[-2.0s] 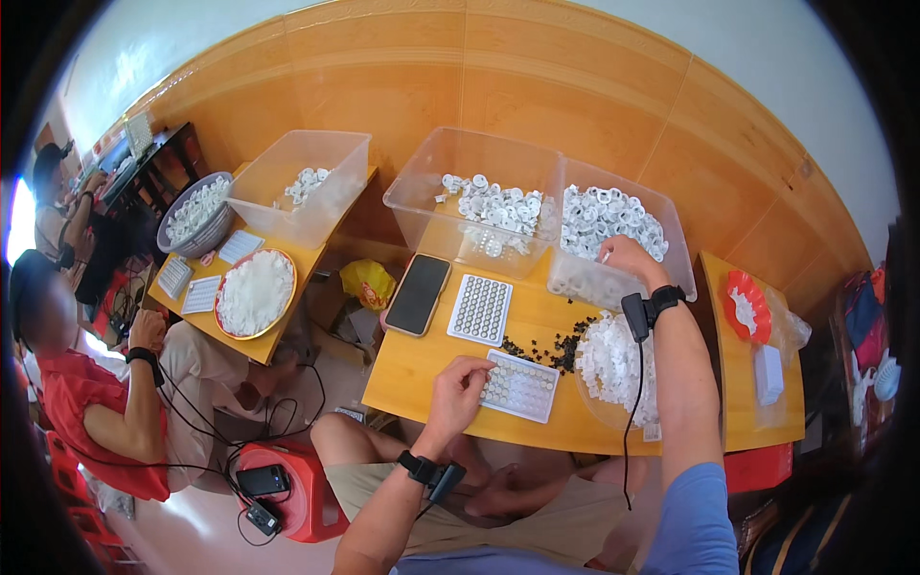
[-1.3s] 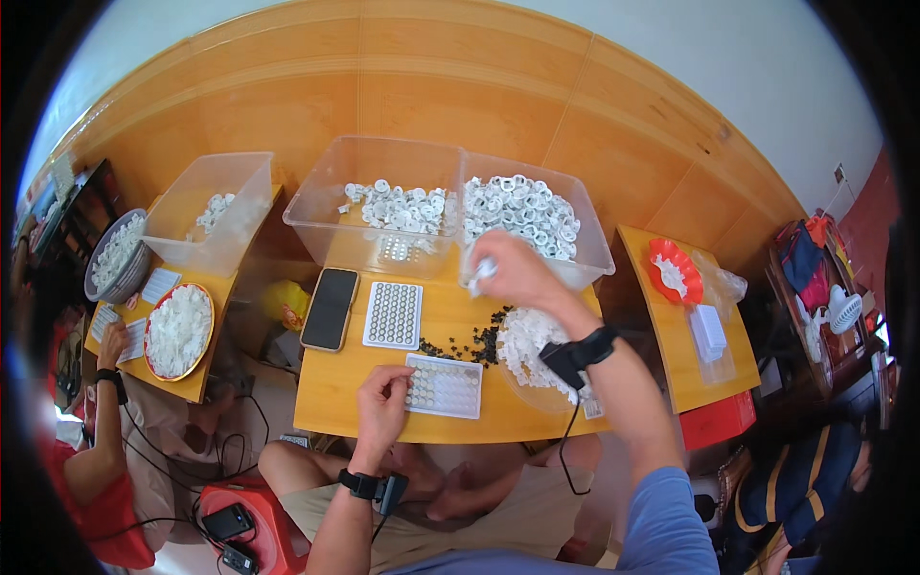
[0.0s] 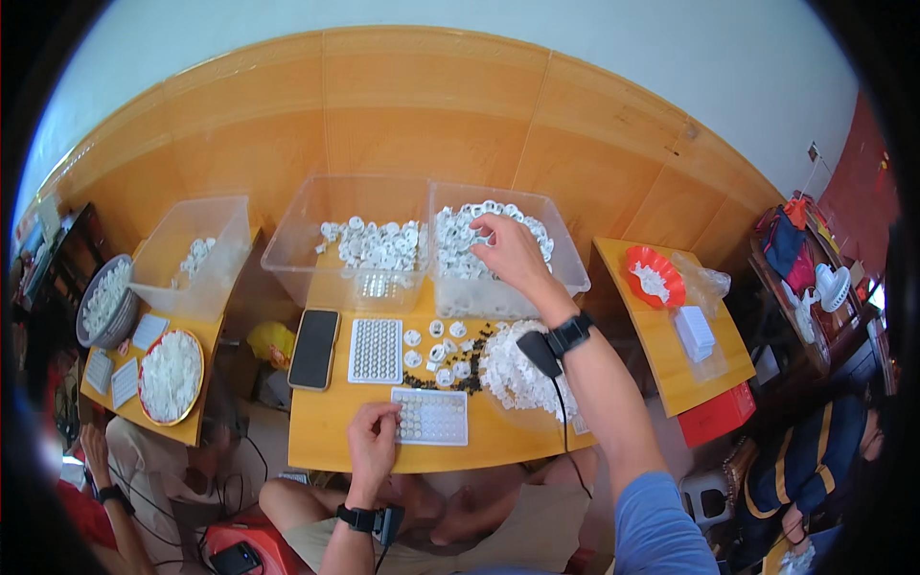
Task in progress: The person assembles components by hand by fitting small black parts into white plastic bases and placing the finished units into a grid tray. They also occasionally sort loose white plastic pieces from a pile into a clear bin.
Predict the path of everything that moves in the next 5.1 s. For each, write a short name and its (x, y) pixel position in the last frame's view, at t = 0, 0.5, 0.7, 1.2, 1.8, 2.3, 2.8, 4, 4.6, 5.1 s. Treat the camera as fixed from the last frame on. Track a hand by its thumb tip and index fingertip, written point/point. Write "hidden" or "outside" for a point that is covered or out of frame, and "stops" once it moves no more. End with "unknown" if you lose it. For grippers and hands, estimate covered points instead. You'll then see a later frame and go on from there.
second handful of white plastic bases: hidden (461, 269) (457, 275) (471, 252) (446, 334) (447, 326) stops
round white plastic base: (461, 369) (461, 369) (461, 369) (461, 369) (461, 369) (461, 369) (461, 369) (461, 369) (449, 375) (406, 416)
left hand: (390, 412)/(398, 408) (388, 412)/(396, 408) (387, 414)/(396, 409) (384, 415)/(393, 410) (386, 414)/(395, 410) (386, 416)/(394, 412) (384, 418)/(392, 412) (384, 414)/(390, 407) (390, 415)/(392, 402) (410, 427)/(402, 407)
right hand: (474, 247)/(475, 231) (473, 288)/(461, 268) (471, 287)/(458, 271) (472, 265)/(466, 260) (447, 343)/(441, 338) (492, 408)/(490, 390) (418, 375)/(416, 370) (487, 374)/(480, 367) (460, 378)/(455, 366) (418, 411)/(414, 409)

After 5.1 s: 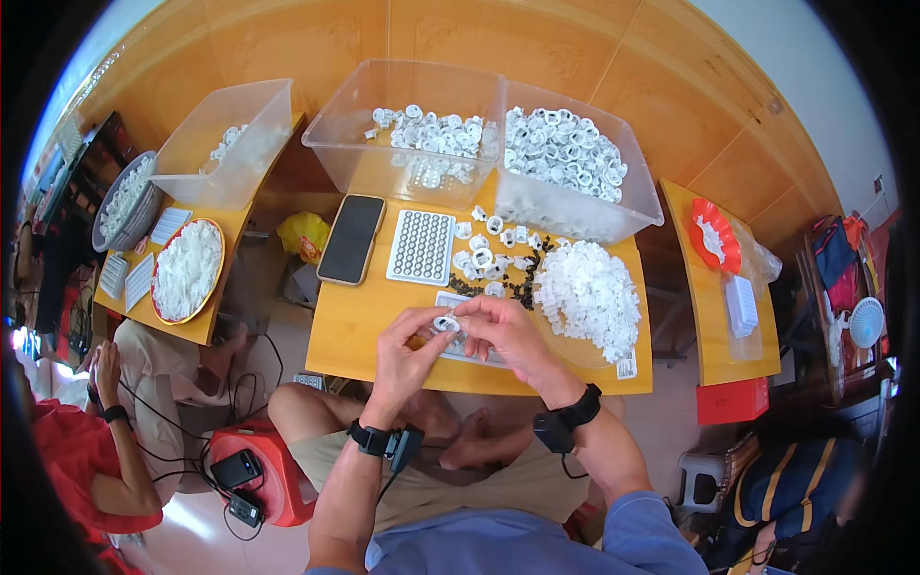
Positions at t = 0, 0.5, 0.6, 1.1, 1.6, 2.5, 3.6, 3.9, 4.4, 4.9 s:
round white plastic base: (446, 325) (448, 324) (446, 326) (435, 308) stops
left hand: (447, 338)/(442, 315) (433, 328)/(436, 310) (431, 326)/(436, 309) (420, 312)/(431, 296) stops
right hand: (461, 321)/(455, 318) (459, 316)/(456, 312) (457, 316)/(452, 312) (464, 347)/(460, 345) (480, 346)/(476, 342) (453, 322)/(454, 322) (455, 315)/(454, 314) (466, 319)/(467, 317) (465, 334)/(463, 333) (467, 332)/(466, 332)

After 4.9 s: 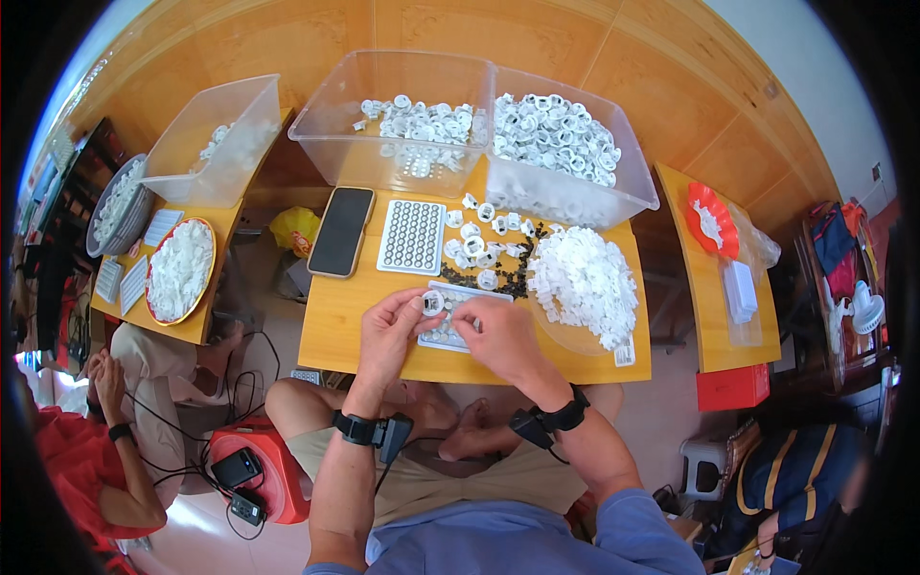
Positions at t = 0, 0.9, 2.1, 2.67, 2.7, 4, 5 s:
small white plastic cover: hidden hidden hidden hidden hidden (535, 284) (491, 318)
right hand: (460, 322)/(460, 321) (448, 309)/(447, 307) (445, 300)/(447, 297) (463, 299)/(460, 294) (471, 298)/(467, 293) (544, 295)/(544, 278) (480, 315)/(485, 311)

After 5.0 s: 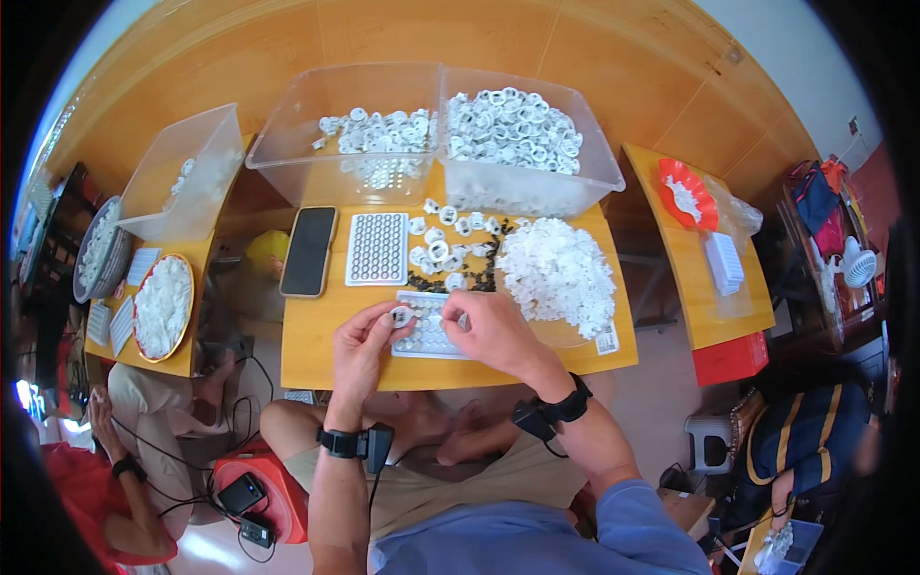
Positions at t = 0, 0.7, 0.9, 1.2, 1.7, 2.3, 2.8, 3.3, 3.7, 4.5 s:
small white plastic cover: (463, 321) (429, 306) (420, 302) (418, 312) (403, 312) (402, 313) (405, 316) (406, 321) (402, 318) (396, 316)
right hand: (451, 319)/(455, 315) (426, 307)/(426, 301) (432, 302)/(430, 296) (430, 309)/(424, 299) (412, 313)/(411, 309) (413, 314)/(408, 311) (418, 315)/(416, 307) (417, 320)/(416, 314) (417, 315)/(414, 308) (452, 319)/(455, 313)

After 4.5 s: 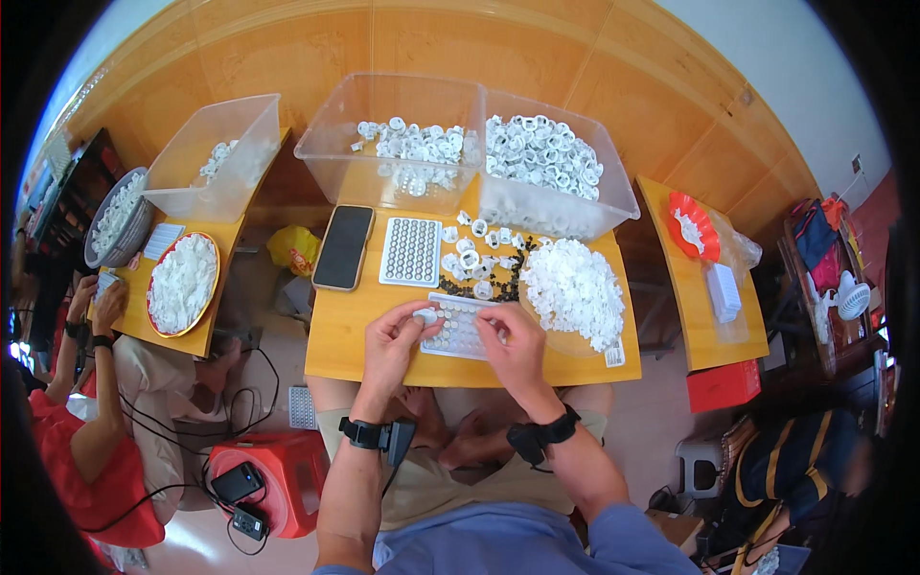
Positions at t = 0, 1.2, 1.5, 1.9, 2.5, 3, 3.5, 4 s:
round white plastic base: (424, 318) (419, 320) (415, 320) (401, 312) (439, 181) hidden hidden hidden
small white plastic cover: (424, 316) (420, 319) (416, 318) (401, 310) (439, 181) hidden hidden hidden
left hand: (421, 318)/(431, 302) (416, 316)/(425, 307) (411, 312)/(417, 306) (403, 305)/(405, 294) (444, 208)/(440, 198) (484, 297)/(475, 282) (479, 290)/(478, 271) (486, 290)/(486, 278)
right hand: (479, 322)/(482, 317) (496, 337)/(498, 335) (484, 341)/(486, 339) (478, 340)/(481, 338) (487, 345)/(491, 344) stops

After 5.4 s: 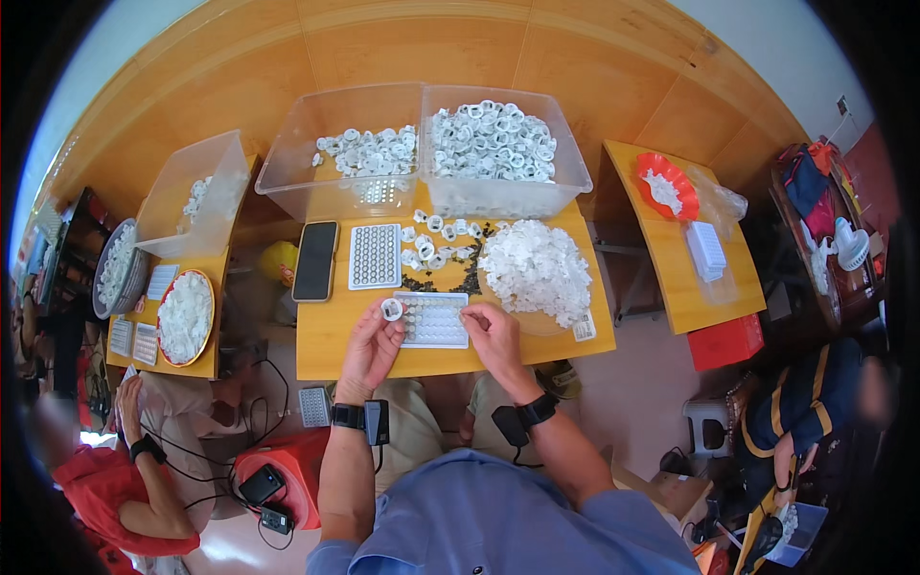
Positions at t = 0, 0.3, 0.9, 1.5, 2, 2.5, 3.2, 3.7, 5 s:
round white plastic base: (391, 309) (392, 312) (405, 320) (405, 321) (404, 322) (400, 319) (402, 320) (402, 321) (409, 323)
left hand: (375, 310)/(388, 299) (377, 311)/(391, 300) (392, 318)/(404, 306) unknown
right hand: (465, 317)/(466, 314) (465, 311)/(467, 307) (434, 326)/(433, 321) (421, 325)/(420, 322) (421, 325)/(420, 324) (463, 306)/(462, 303) (450, 315)/(451, 311) (419, 323)/(419, 319) (425, 318)/(427, 309)

